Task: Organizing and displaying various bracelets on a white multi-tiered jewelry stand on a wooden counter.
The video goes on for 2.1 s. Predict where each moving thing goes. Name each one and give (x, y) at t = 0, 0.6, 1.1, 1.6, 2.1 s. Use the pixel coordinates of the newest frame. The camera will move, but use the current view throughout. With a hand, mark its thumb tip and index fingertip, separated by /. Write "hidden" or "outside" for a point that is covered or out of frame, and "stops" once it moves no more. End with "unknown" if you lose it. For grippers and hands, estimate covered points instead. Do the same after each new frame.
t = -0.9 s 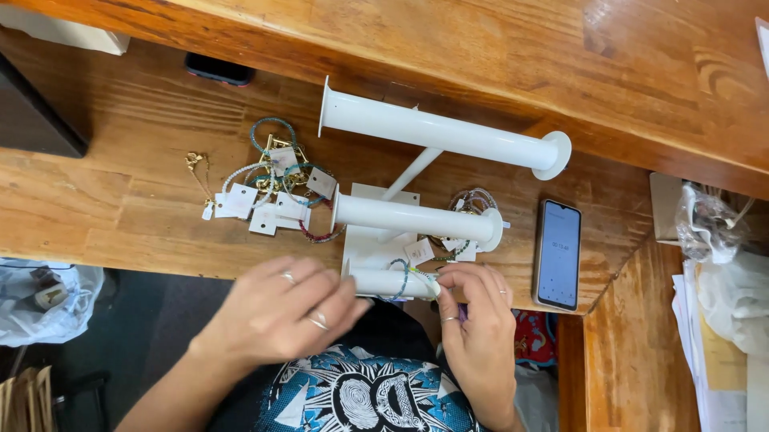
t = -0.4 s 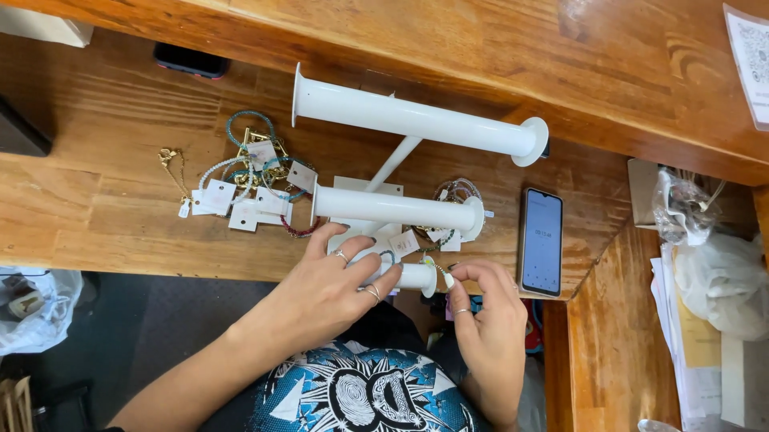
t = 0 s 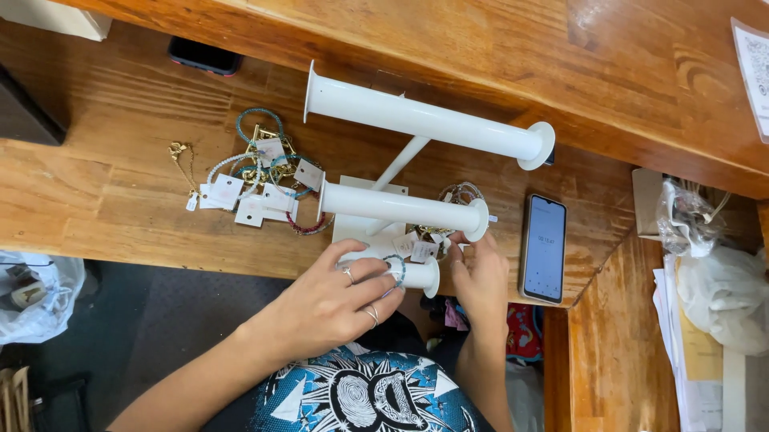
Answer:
blue beaded bracelet with tag: (395, 269) (347, 275) (306, 228) (299, 207) (298, 232)
left hand: (390, 293)/(398, 294) (334, 287)/(342, 271) (297, 230)/(296, 210) (282, 214)/(285, 190) (273, 220)/(284, 202)
right hand: (455, 249)/(454, 245) (465, 240)/(469, 221) (482, 234)/(481, 229) (461, 232)/(466, 221) (491, 219)/(495, 207)

